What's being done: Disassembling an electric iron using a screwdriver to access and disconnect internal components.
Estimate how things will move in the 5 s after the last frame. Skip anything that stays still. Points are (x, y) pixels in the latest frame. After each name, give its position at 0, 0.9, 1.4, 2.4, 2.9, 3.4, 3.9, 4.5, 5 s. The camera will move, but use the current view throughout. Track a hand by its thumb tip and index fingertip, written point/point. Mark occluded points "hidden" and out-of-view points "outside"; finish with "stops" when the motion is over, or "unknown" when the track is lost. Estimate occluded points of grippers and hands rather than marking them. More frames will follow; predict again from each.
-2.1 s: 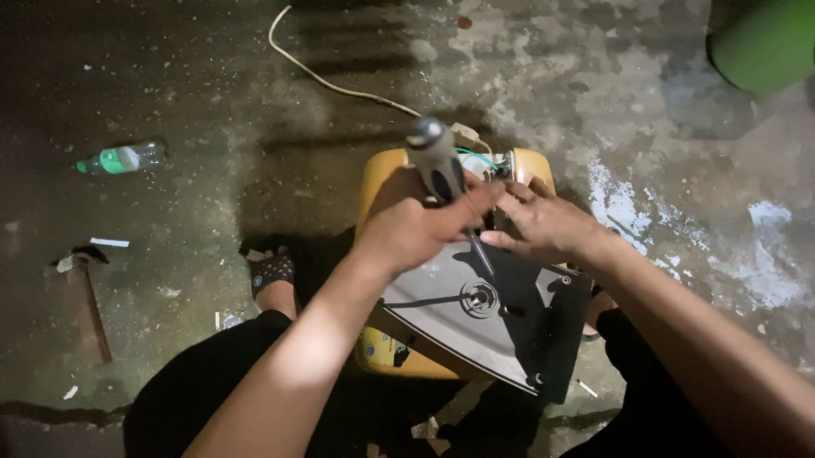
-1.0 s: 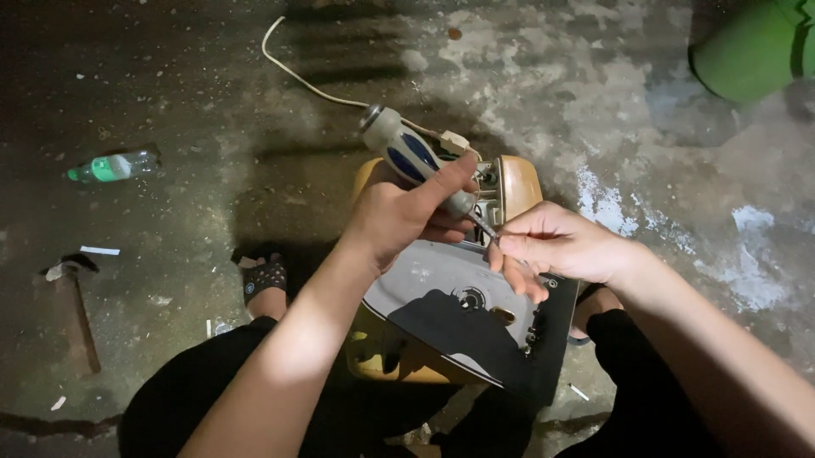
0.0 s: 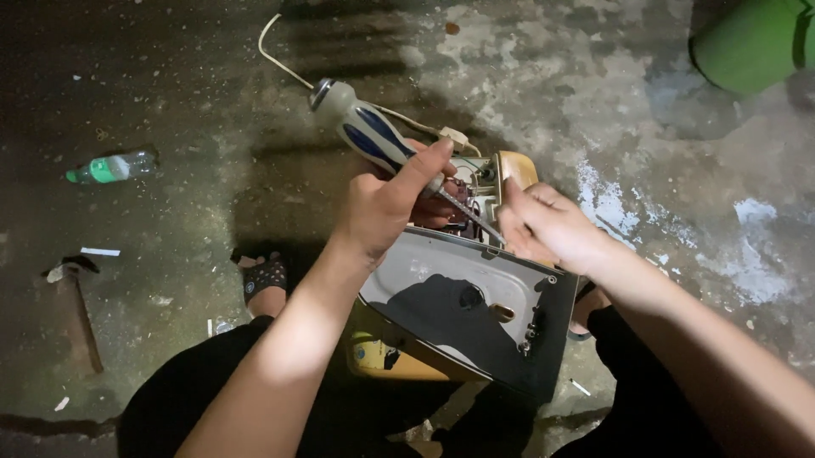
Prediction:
gray and blue screwdriver: (405, 163) (451, 196) (468, 223) (431, 183) (417, 172) (416, 172) (421, 172) (451, 218) (455, 228)
left hand: (453, 146)/(449, 182) (498, 212)/(467, 234) (488, 247)/(445, 247) (486, 201)/(473, 215) (463, 167)/(456, 194) (459, 172)/(457, 192) (461, 173)/(457, 198) (474, 229)/(443, 256) (473, 235)/(435, 258)
right hand: (511, 178)/(528, 250) (509, 164)/(528, 231) (480, 210)/(505, 245) (475, 246)/(476, 256) (472, 299)/(470, 295) (465, 292)/(464, 285) (482, 298)/(490, 299) (511, 336)/(511, 320) (524, 336)/(520, 317)

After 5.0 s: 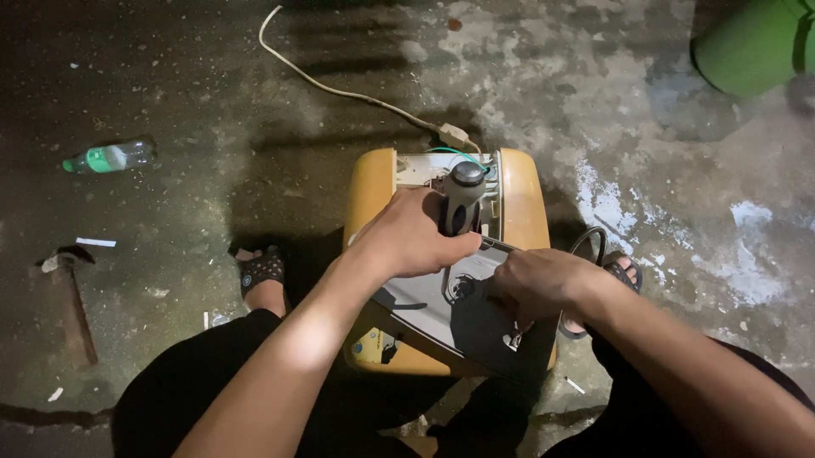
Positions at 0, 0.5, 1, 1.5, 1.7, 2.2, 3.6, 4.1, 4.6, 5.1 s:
gray and blue screwdriver: (457, 219) (461, 232) (472, 266) (470, 269) (469, 269) (465, 266) (468, 263) (462, 269) (460, 259) (464, 249)
gray plastic cover with screws in it: (455, 296) (453, 294) (448, 297) (444, 300) stops
left hand: (476, 226)/(437, 249) (472, 253)/(439, 262) (460, 287)/(432, 291) (462, 302)/(436, 298) (460, 300)/(434, 299) (454, 286)/(426, 288) (451, 282)/(430, 284) (442, 284)/(427, 282) (448, 277)/(426, 281) (458, 267)/(436, 271)
right hand: (524, 329)/(520, 310) (525, 320)/(519, 310) (504, 324)/(510, 303) (501, 322)/(500, 303) (514, 313)/(510, 299) (499, 321)/(501, 299) (497, 318)/(508, 293) (496, 319)/(507, 294) (495, 314)/(502, 290) (492, 317)/(504, 300)

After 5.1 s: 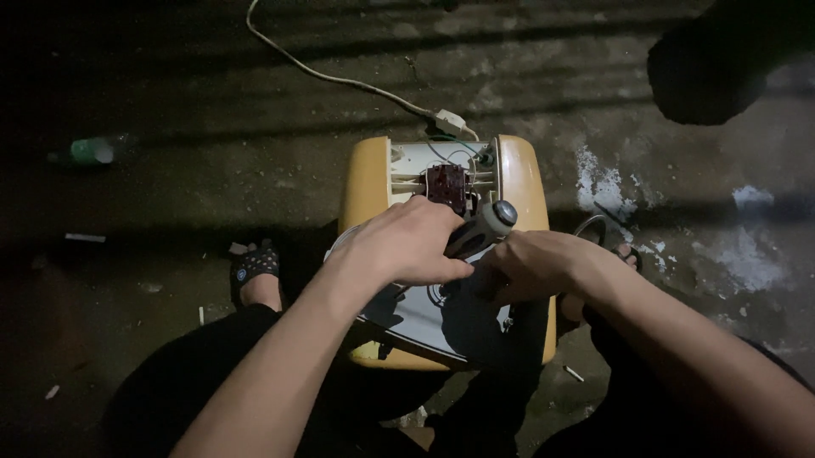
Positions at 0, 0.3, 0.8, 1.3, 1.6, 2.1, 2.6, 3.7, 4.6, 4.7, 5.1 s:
gray and blue screwdriver: (463, 240) (464, 235) (460, 249) (475, 254) (474, 230) (483, 205) (428, 121) (367, 142) (356, 142) (362, 148) (425, 209)
gray plastic cover with screws in it: (439, 294) (440, 293) (439, 294) (438, 292) (440, 290) (446, 280) (450, 276) (449, 280) (458, 288) (462, 291) (473, 284)
left hand: (457, 259)/(435, 263) (457, 259)/(436, 262) (440, 265)/(426, 267) (461, 274)/(452, 271) (481, 255)/(467, 253) (502, 223)/(462, 238) (470, 122)/(465, 135) (400, 119)/(408, 138) (414, 115)/(408, 150) (430, 135)/(410, 168) (419, 233)/(410, 230)
right hand: (492, 309)/(504, 291) (492, 310)/(507, 289) (490, 306)/(505, 290) (490, 304)/(496, 283) (485, 304)/(509, 282) (500, 304)/(507, 274) (475, 243)/(492, 273) (476, 279)/(440, 248) (475, 289)/(465, 270) (478, 290)/(471, 272) (489, 301)/(489, 273)

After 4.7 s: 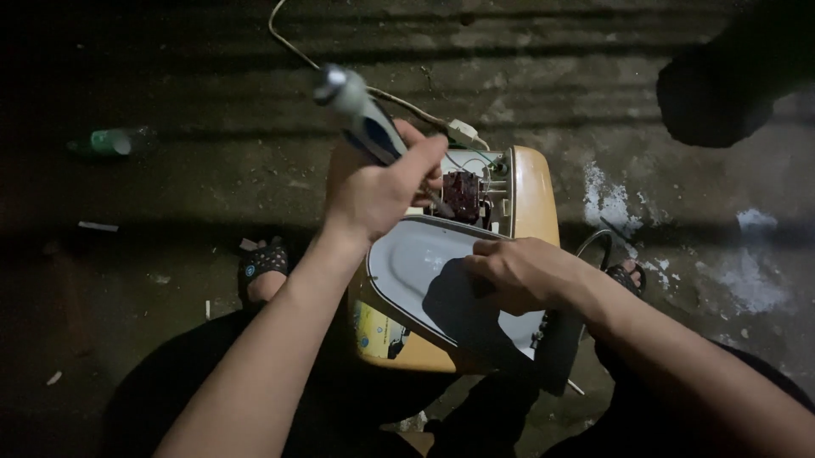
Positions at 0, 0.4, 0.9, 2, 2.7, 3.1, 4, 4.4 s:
gray and blue screwdriver: (385, 146) (438, 211) (437, 214) (433, 261) (441, 270) stops
gray plastic cover with screws in it: (467, 294) (479, 288) (482, 292) (482, 346) (471, 357) stops
left hand: (452, 137)/(429, 169) (431, 233)/(422, 231) (412, 241)/(411, 243) (408, 257)/(407, 265) (410, 268)/(412, 278) (411, 272)/(412, 276) (421, 274)/(421, 277) (412, 275)/(414, 273)
right hand: (484, 295)/(477, 276) (493, 306)/(494, 278) (494, 305)/(495, 282) (474, 352)/(493, 339) (464, 364)/(479, 344) (459, 361)/(471, 345) (450, 367)/(470, 350) (454, 357)/(472, 347)

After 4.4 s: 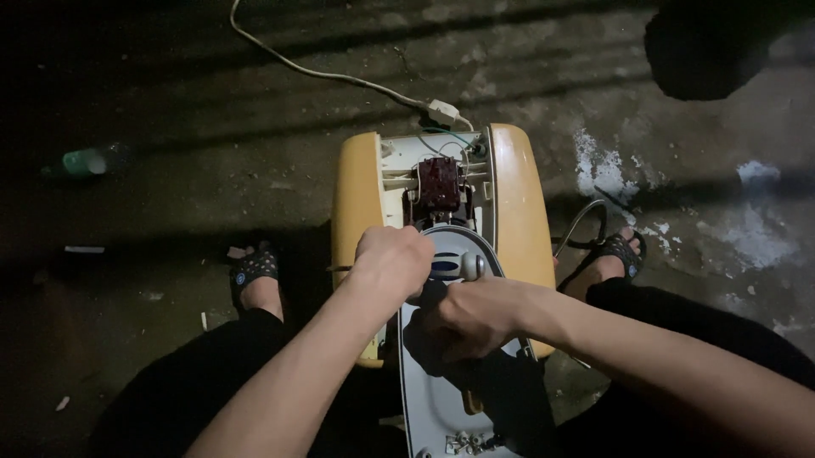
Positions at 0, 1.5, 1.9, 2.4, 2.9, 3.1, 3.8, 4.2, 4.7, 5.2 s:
gray and blue screwdriver: (433, 266) (429, 264) (435, 237) (448, 227) (451, 208) (447, 206) (446, 209) (430, 243) (429, 260) (416, 231)
gray plastic cover with screws in it: (466, 349) (465, 347) (468, 341) (471, 336) (470, 331) (467, 328) (464, 315) (462, 313) (463, 313) (439, 288)
left hand: (402, 270)/(404, 268) (398, 268)/(401, 265) (411, 253)/(414, 253) (443, 256)/(442, 253) (475, 232)/(457, 229) (470, 226)/(451, 229) (460, 228)/(442, 233) (414, 259)/(406, 257) (405, 277)/(405, 273) (385, 247)/(391, 254)
right hand: (448, 351)/(467, 339) (441, 342)/(462, 335) (441, 333)/(464, 325) (446, 321)/(466, 313) (467, 292)/(467, 270) (464, 281)/(462, 267) (478, 243)/(479, 237) (472, 256)/(448, 215) (479, 271)/(442, 217) (475, 267)/(450, 217)

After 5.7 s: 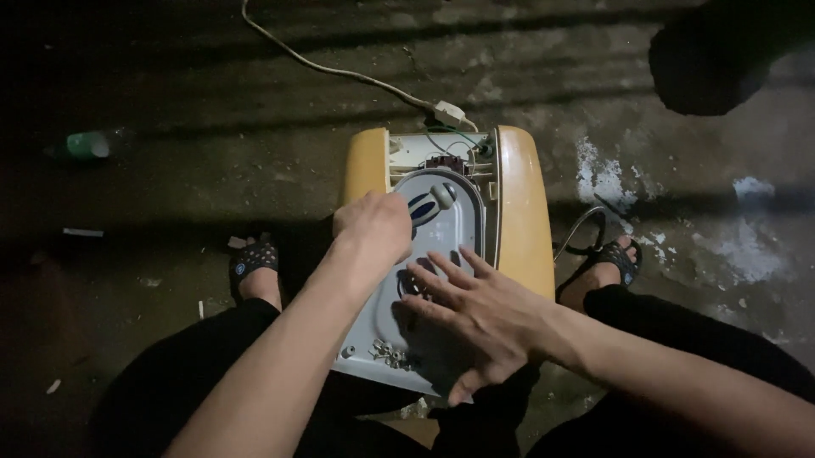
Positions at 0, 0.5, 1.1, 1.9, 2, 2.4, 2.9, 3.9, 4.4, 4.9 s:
gray and blue screwdriver: (414, 212) (401, 208) (410, 215) (413, 220) (412, 221) (415, 223) (422, 231) (421, 231) (422, 233) (415, 238)
gray plastic cover with screws in it: (423, 277) (421, 239) (434, 210) (437, 211) (436, 212) (440, 211) (454, 214) stops
left hand: (390, 242)/(389, 230) (374, 224)/(377, 233) (383, 232)/(384, 241) (385, 237)/(386, 243) (385, 238)/(385, 244) (388, 243)/(388, 243) (402, 251)/(394, 243) (407, 261)/(394, 243) (403, 261)/(393, 244) (400, 251)/(395, 245)
right hand: (454, 407)/(400, 301) (457, 327)/(424, 313) (443, 296)/(442, 286) (454, 282)/(460, 273) (453, 283)/(458, 271) (460, 276)/(463, 270) (463, 300)/(462, 291) (458, 291)/(462, 289) (462, 289)/(465, 290) (462, 286)/(472, 287)

